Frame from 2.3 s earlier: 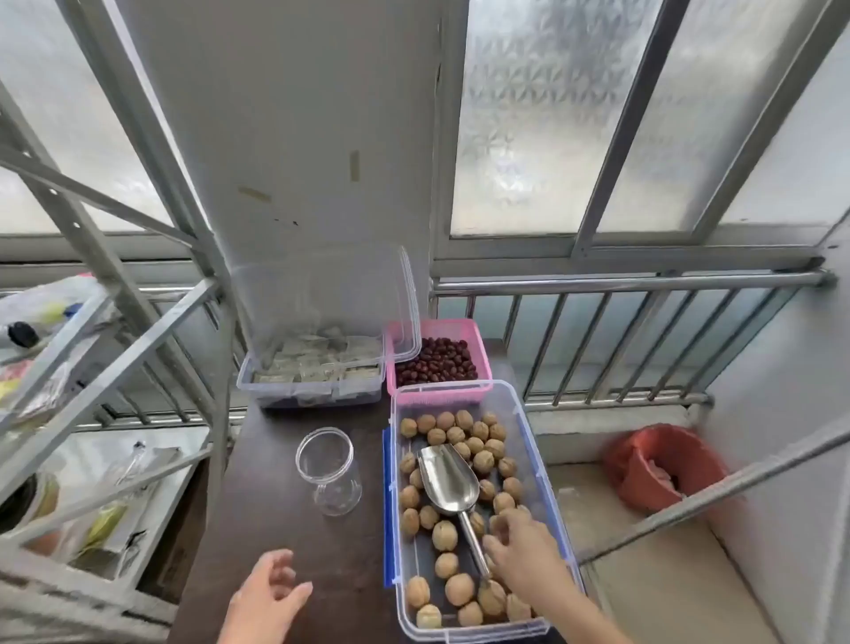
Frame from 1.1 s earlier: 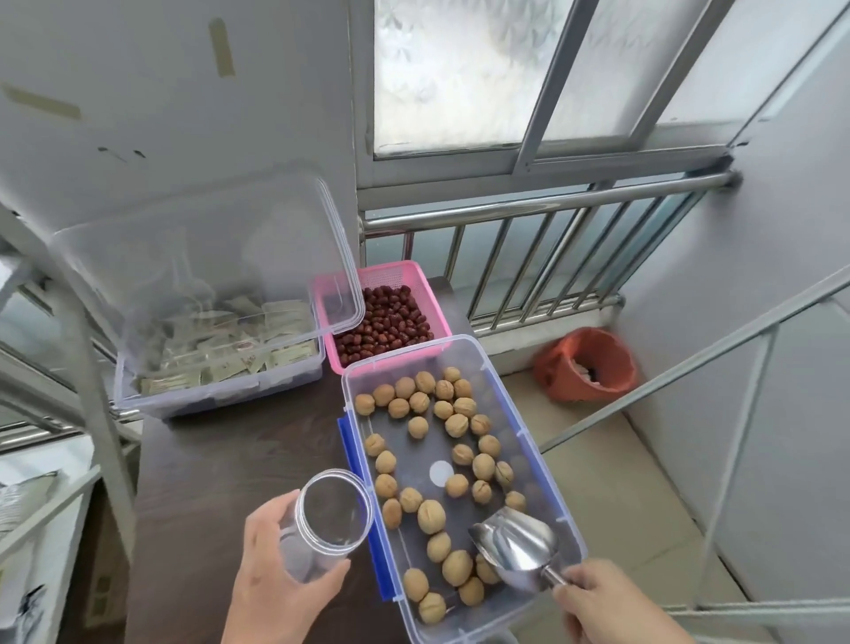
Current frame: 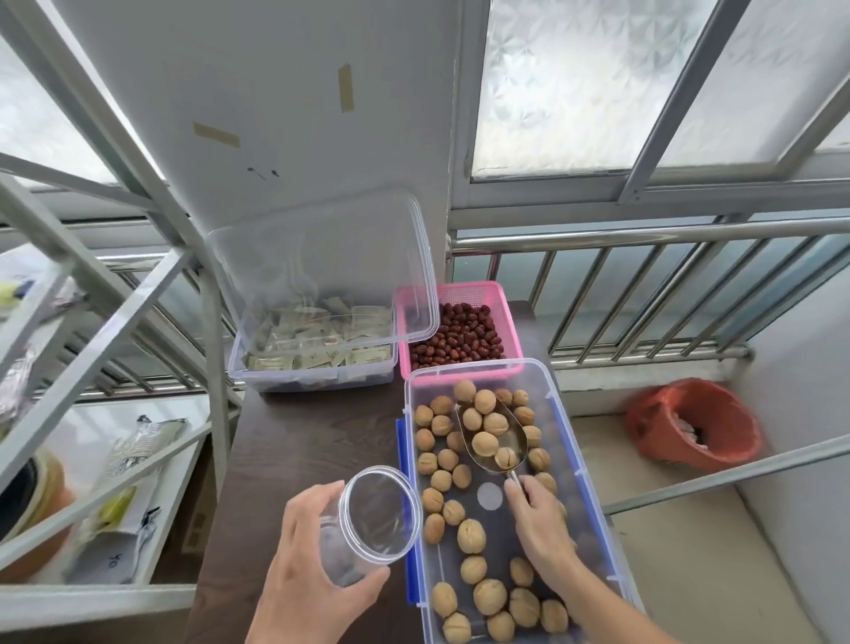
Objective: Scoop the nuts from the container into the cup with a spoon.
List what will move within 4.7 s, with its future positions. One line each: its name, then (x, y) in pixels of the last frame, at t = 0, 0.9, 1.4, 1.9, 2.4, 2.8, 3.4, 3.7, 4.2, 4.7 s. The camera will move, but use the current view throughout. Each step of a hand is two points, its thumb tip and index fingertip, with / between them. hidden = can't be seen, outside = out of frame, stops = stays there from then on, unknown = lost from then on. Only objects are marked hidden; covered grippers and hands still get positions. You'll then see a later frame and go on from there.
clear plastic cup: (371, 526) (406, 502) (372, 507) (350, 518) (331, 531) (342, 528) (401, 486) (408, 484) (397, 476) (366, 485)
metal scoop: (495, 445) (498, 524) (564, 549) (489, 579) (451, 465) (460, 459) (540, 470) (519, 506) (508, 489) (528, 555)
left hand: (385, 597)/(354, 493) (429, 556)/(405, 464) (394, 568)/(357, 477) (377, 579)/(333, 495) (363, 597)/(311, 503) (372, 594)/(322, 497) (424, 540)/(393, 460) (434, 540)/(406, 450) (420, 532)/(385, 448) (394, 540)/(352, 462)
right hand: (510, 480)/(502, 500) (576, 535)/(605, 543) (633, 561)/(683, 596) (518, 607)/(522, 628) (463, 506)/(454, 516) (477, 505)/(468, 522) (617, 520)/(592, 528) (606, 529)/(634, 561) (601, 502)/(627, 526) (568, 593)/(579, 629)

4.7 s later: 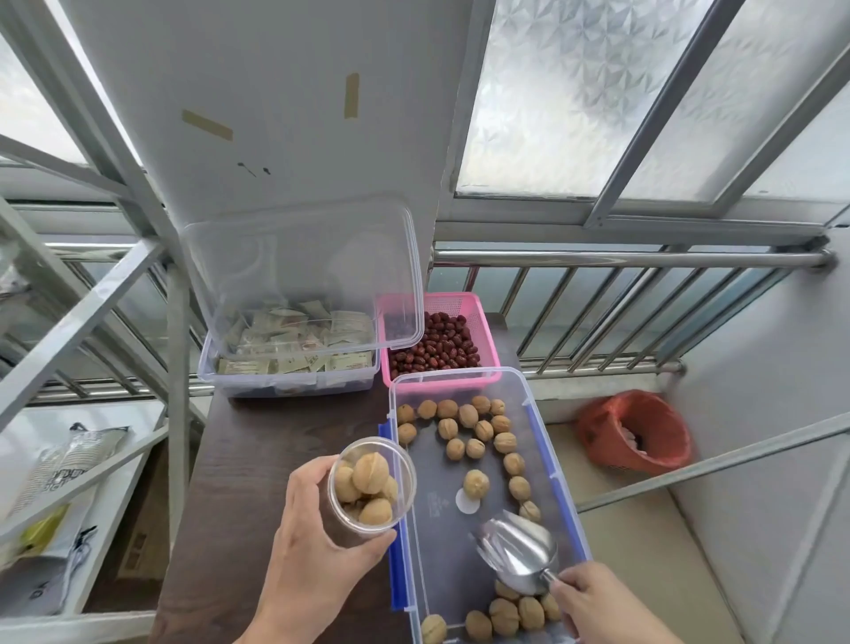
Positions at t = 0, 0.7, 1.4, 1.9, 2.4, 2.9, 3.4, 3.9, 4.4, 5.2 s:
clear plastic cup: (367, 491) (353, 531) (389, 501) (425, 484) (418, 479) (417, 470) (407, 471) (370, 482) (313, 492) (322, 492)
metal scoop: (521, 555) (457, 443) (521, 456) (535, 493) (556, 480) (552, 490) (525, 486) (519, 483) (475, 481) (468, 469)
large walnut: hidden (457, 457) (539, 470) (555, 497) (517, 476) (452, 439) (446, 451) (533, 500) (480, 494) (470, 480)
left hand: (392, 546)/(355, 468) (387, 595)/(335, 500) (416, 559)/(375, 470) (446, 542)/(418, 454) (441, 533)/(406, 447) (443, 523)/(401, 442) (432, 520)/(394, 437) (406, 531)/(361, 464) (356, 533)/(297, 479) (359, 534)/(302, 475)
right hand: (553, 590)/(569, 623) (463, 485)/(456, 503) (579, 511)/(558, 523) (619, 514)/(645, 537) (644, 498)/(657, 517) (631, 517)/(604, 526) (602, 530)/(563, 525) (576, 549)/(554, 546) (494, 530)/(485, 541) (478, 526)/(471, 540)

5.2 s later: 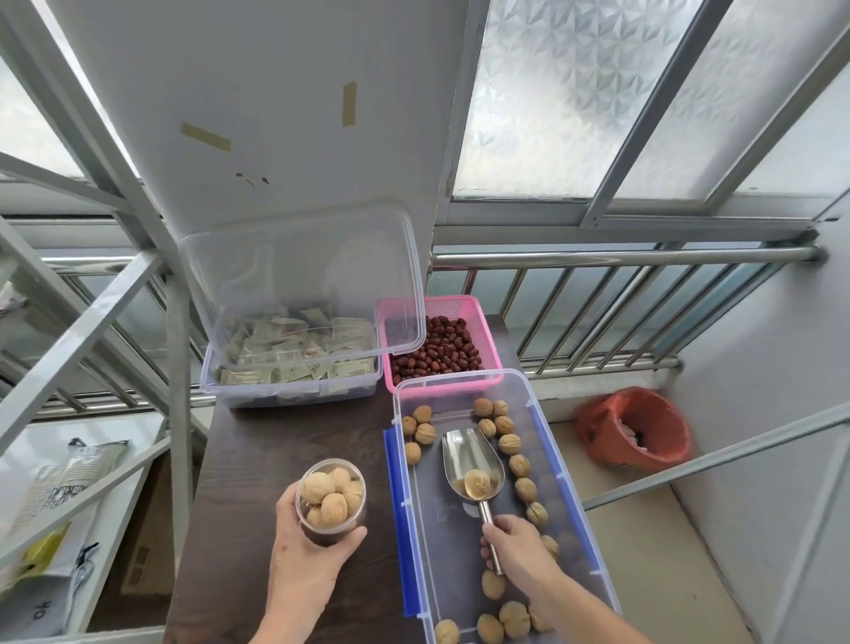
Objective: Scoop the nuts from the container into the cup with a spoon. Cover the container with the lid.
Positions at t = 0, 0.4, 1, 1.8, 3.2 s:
clear plastic lid: (305, 285) (305, 285) (310, 288) (570, 252) (495, 510)
left hand: (369, 542)/(310, 484) (303, 569)/(273, 536) (208, 587)/(216, 577) (471, 415)/(423, 394) (439, 501)/(400, 485)
right hand: (487, 529)/(480, 543) (465, 402)/(468, 386) (390, 302)/(401, 293) (808, 206)/outside (568, 517)/(572, 491)

